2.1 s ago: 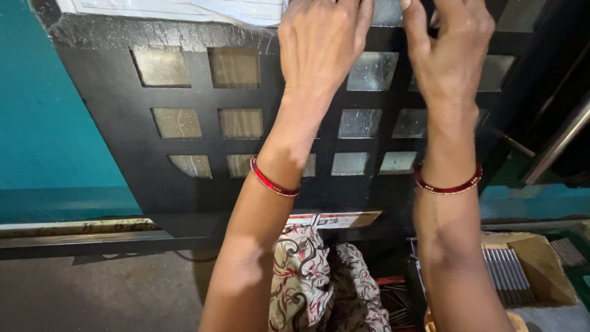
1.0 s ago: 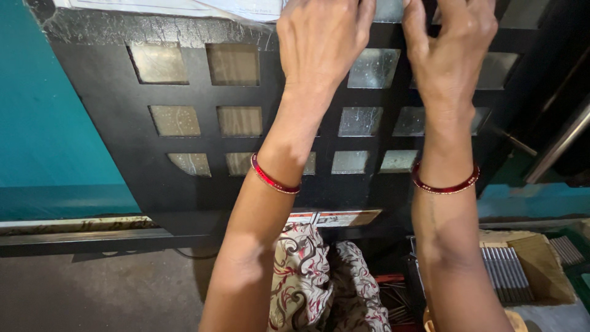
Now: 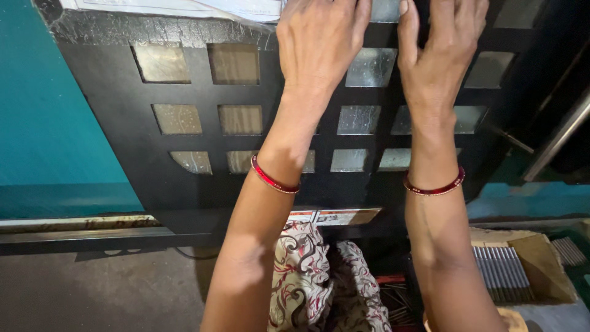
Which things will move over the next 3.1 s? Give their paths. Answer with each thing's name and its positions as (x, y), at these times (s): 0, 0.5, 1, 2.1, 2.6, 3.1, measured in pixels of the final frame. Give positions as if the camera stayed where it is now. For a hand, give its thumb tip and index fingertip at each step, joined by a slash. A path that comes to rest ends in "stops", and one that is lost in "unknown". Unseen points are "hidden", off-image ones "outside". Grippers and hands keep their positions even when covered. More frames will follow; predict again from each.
right hand: (409, 7)/outside (408, 10)/outside (408, 8)/outside (410, 12)/(426, 1) stops

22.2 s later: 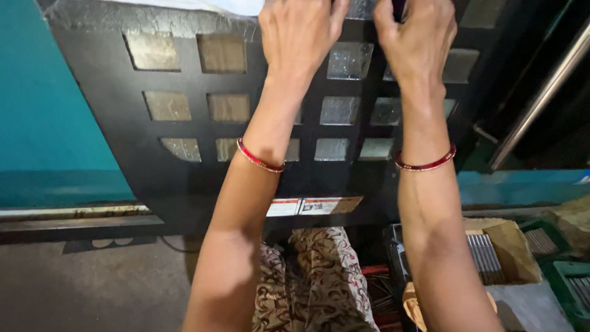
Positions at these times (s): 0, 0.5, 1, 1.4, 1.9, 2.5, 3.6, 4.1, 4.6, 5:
black sliding machine door with square windows: (267, 101) (267, 101) (267, 101) (267, 101) (267, 101) (267, 101) (307, 108) (290, 126) (274, 189) (232, 127)
plain steel rod: hidden hidden hidden hidden hidden hidden hidden hidden (557, 271) (470, 219)
right hand: (387, 1)/(400, 2) (388, 12)/outside (377, 2)/outside (378, 3)/outside (383, 8)/outside (535, 306)/(553, 292) outside outside (580, 277)/(580, 267) (475, 209)/(459, 202)

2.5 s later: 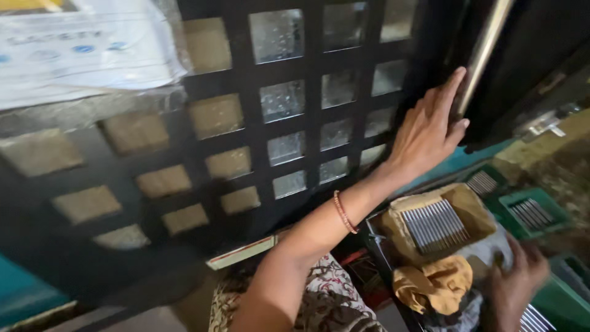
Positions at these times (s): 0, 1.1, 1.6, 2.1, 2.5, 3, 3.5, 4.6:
black sliding machine door with square windows: (244, 148) (223, 147) (220, 162) (230, 224) (167, 173) (80, 218) (29, 180) (40, 96)
plain steel rod: hidden hidden hidden (504, 213) (427, 191) (318, 196) (278, 88) outside
left hand: (460, 121)/(456, 73) (431, 109)/(421, 109) (346, 130)/(346, 126) (304, 180)/(294, 169) (242, 184)/(226, 169) (223, 163)/(170, 137) (192, 61)/outside (164, 12)/(182, 68)
right hand: (497, 252)/(507, 236) (529, 331)/(528, 320) outside (521, 214)/(519, 204) (429, 181)/(414, 179) (330, 198)/(320, 192) (282, 73)/(282, 54) (237, 1)/outside

